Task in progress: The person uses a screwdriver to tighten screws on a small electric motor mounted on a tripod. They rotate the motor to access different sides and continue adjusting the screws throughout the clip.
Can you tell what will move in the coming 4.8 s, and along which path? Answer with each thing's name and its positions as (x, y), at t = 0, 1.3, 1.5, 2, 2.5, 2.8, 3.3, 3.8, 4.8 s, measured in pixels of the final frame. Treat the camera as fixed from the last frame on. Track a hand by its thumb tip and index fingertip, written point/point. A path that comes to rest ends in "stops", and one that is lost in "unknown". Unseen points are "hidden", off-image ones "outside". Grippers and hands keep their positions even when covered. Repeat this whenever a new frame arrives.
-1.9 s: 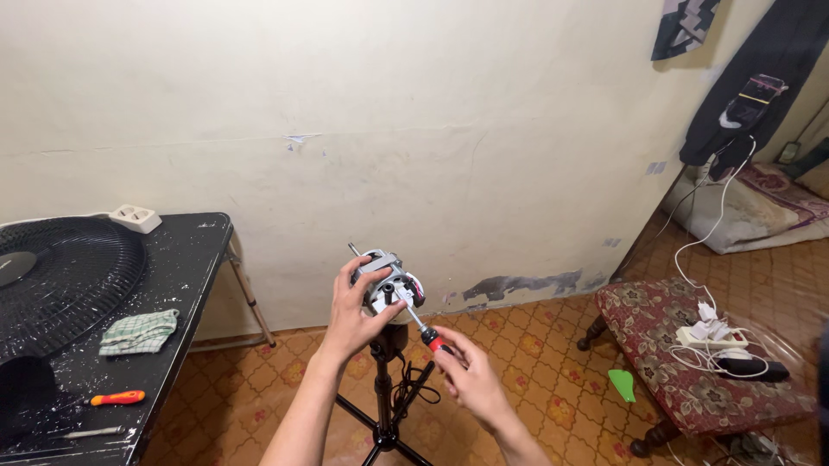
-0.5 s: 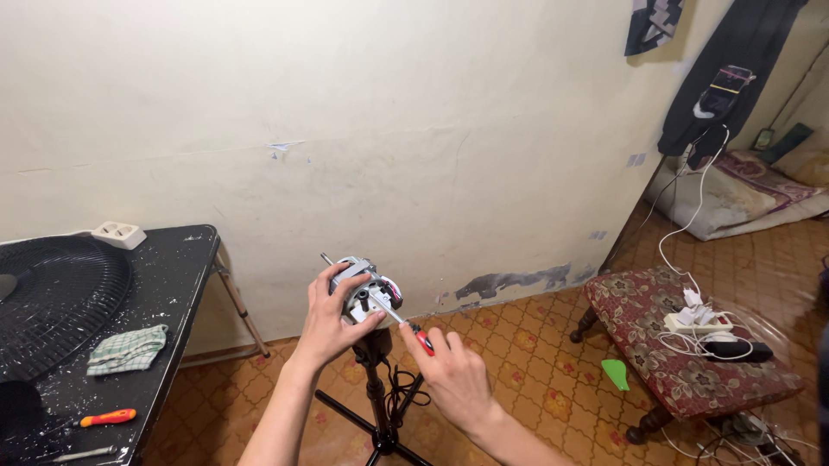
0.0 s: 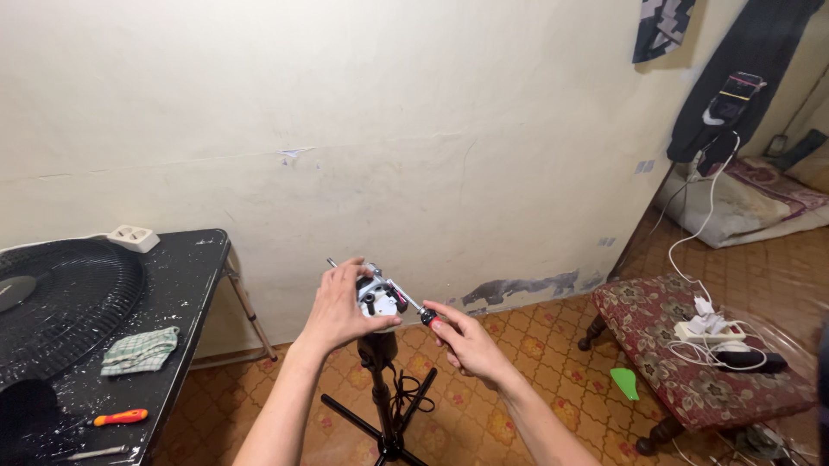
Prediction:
red and black screwdriver: (429, 317) (430, 310) (434, 309) (441, 326) (411, 339) (411, 331) (415, 327) (415, 328) (408, 325)
left hand: (395, 323)/(365, 268) (406, 326)/(373, 262) (406, 325)/(373, 262) (406, 321)/(362, 263) (404, 320)/(347, 277) (399, 320)/(350, 280) (400, 320)/(350, 280) (399, 320)/(348, 279) (394, 320)/(342, 282)
right hand: (435, 327)/(426, 306) (431, 318)/(424, 295) (439, 329)/(423, 294) (437, 337)/(437, 302) (423, 357)/(417, 332) (425, 341)/(419, 324) (428, 332)/(419, 322) (426, 337)/(420, 322) (425, 344)/(396, 323)

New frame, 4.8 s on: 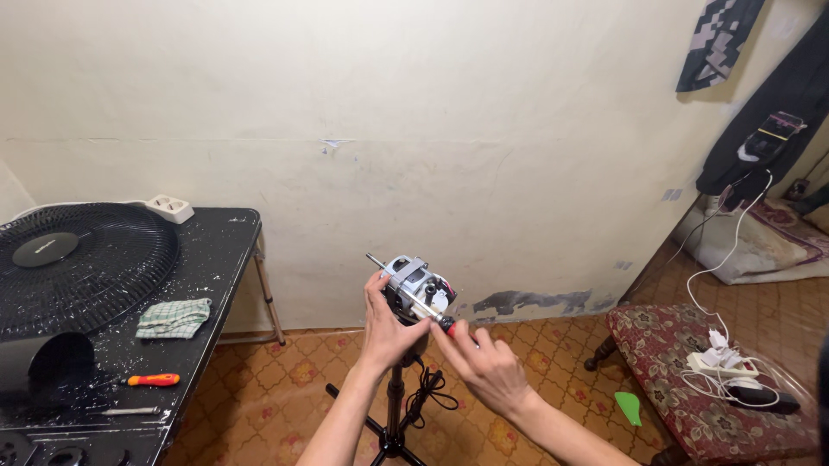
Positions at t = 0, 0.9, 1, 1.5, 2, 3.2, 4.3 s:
red and black screwdriver: (448, 325) (470, 378) (464, 375) (464, 361) (464, 358) (445, 353) (445, 350)
left hand: (429, 318)/(384, 274) (423, 329)/(386, 273) (421, 325)/(392, 274) (419, 319)/(396, 276) (418, 318)/(395, 276) (402, 317)/(397, 274) (405, 318)/(397, 278)
right hand: (462, 346)/(437, 321) (472, 393)/(460, 355) (470, 395)/(456, 358) (466, 379)/(452, 343) (467, 374)/(452, 340) (445, 367)/(435, 338) (444, 363)/(435, 336)

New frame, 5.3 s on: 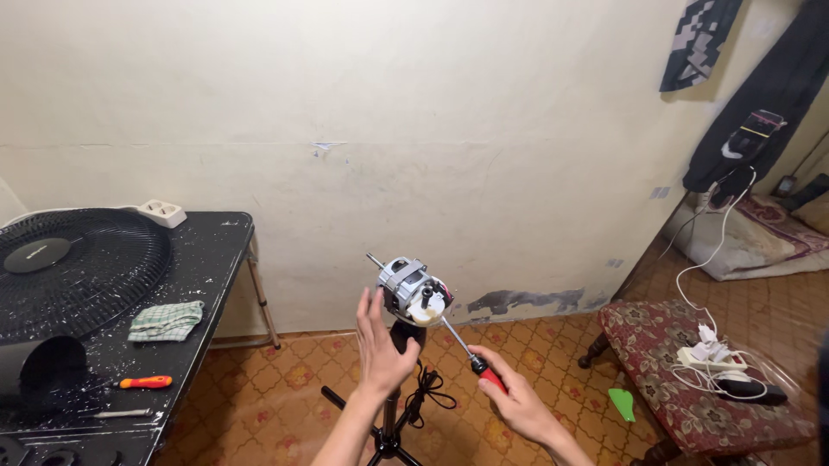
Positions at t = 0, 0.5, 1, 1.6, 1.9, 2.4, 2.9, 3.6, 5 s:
red and black screwdriver: (479, 365) (475, 373) (494, 335) (489, 259) (484, 257) (479, 245) (466, 238) (447, 251) (487, 262)
left hand: (408, 335)/(375, 289) (433, 370)/(455, 347) (464, 352)/(453, 341) (443, 322)/(419, 267) (438, 320)/(417, 268) (438, 321)/(418, 269) (437, 321)/(416, 269) (433, 320)/(415, 268) (431, 298)/(420, 276)
right hand: (479, 382)/(470, 346) (502, 383)/(496, 364) (496, 332)/(488, 328) (490, 250)/(487, 256) (482, 248)/(482, 254) (471, 239)/(476, 241) (458, 242)/(458, 239) (426, 255)/(439, 269) (494, 247)/(480, 259)

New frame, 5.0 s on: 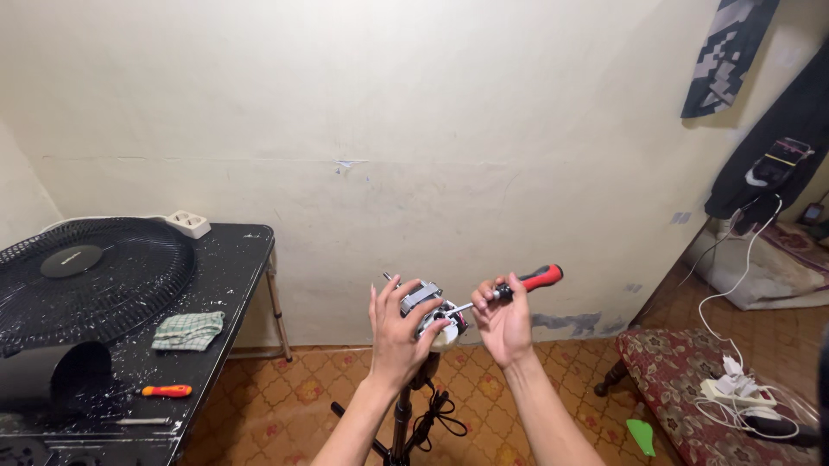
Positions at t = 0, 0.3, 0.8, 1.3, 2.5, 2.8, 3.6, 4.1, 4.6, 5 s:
red and black screwdriver: (506, 290) (504, 313) (468, 368) (387, 370) (170, 373) (171, 357) (168, 359) (146, 365) stops
left hand: (449, 326)/(438, 302) (450, 328)/(447, 320) (441, 362)/(435, 344) (369, 360)/(359, 335) (201, 366)/(179, 349) (224, 361)/(174, 338) (219, 363)/(173, 349) (157, 380)/(139, 366) outside/(67, 462) outside
right hand: (514, 275)/(499, 287) (513, 296)/(496, 304) (472, 359)/(456, 345) (427, 399)/(421, 372) (511, 355)/(517, 356) (496, 358)/(499, 363) (265, 385)/(257, 374) (218, 373)/(215, 348) (211, 369)/(210, 351) (205, 387)/(205, 375)

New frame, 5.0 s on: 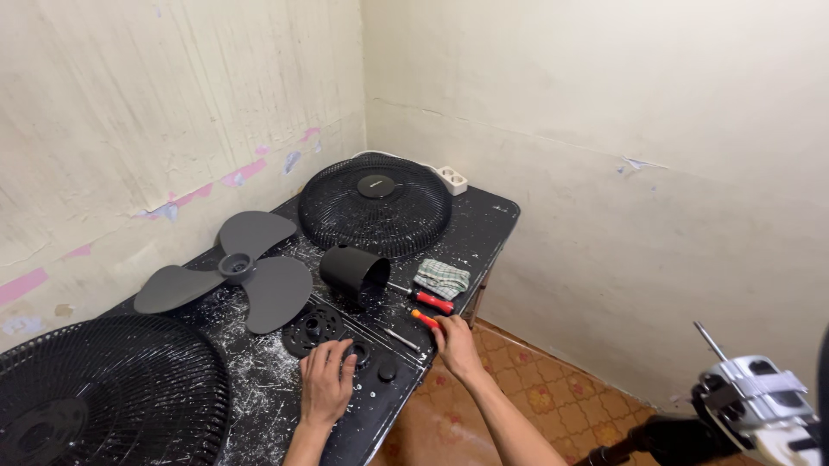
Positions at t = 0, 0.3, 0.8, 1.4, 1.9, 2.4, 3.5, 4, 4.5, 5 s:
small orange and yellow screwdriver: (426, 320) (487, 340) (681, 456) outside outside outside outside outside outside outside
silver fan motor on black stand: (756, 408) (756, 408) (756, 408) (756, 408) (737, 400) (745, 424) (779, 454) outside (819, 464) (804, 453)
left hand: (351, 354)/(348, 340) (350, 353)/(347, 341) (458, 382)/(457, 367) (672, 459)/(620, 380) (673, 450)/(649, 400) outside/(662, 430) (658, 456)/(631, 424) outside/(695, 409) outside/(714, 408) (705, 463)/(695, 436)
right hand: (434, 327)/(435, 317) (491, 351)/(484, 341) outside/(665, 449) outside outside outside (771, 438)/outside (757, 454)/(808, 402) (778, 434)/(775, 406) (781, 431)/(781, 407)

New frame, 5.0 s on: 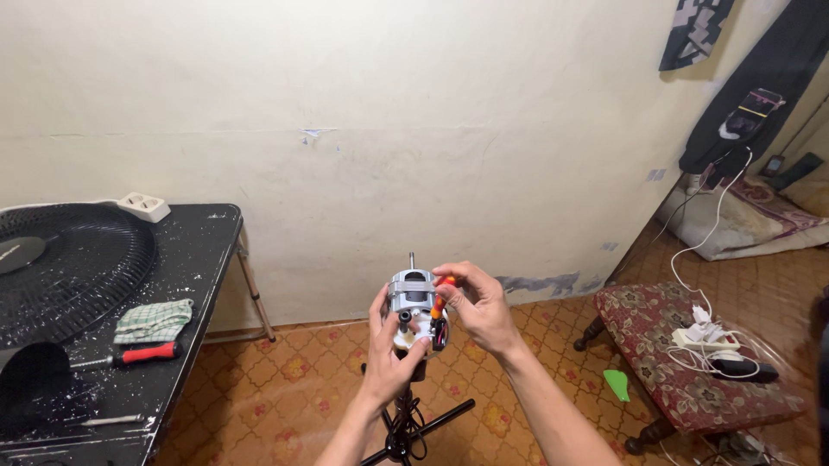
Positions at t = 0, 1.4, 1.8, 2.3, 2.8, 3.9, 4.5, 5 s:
left hand: (425, 339)/(414, 324) (416, 352)/(423, 331) (427, 348)/(437, 329) (422, 346)/(433, 326) (419, 348)/(429, 325) stops

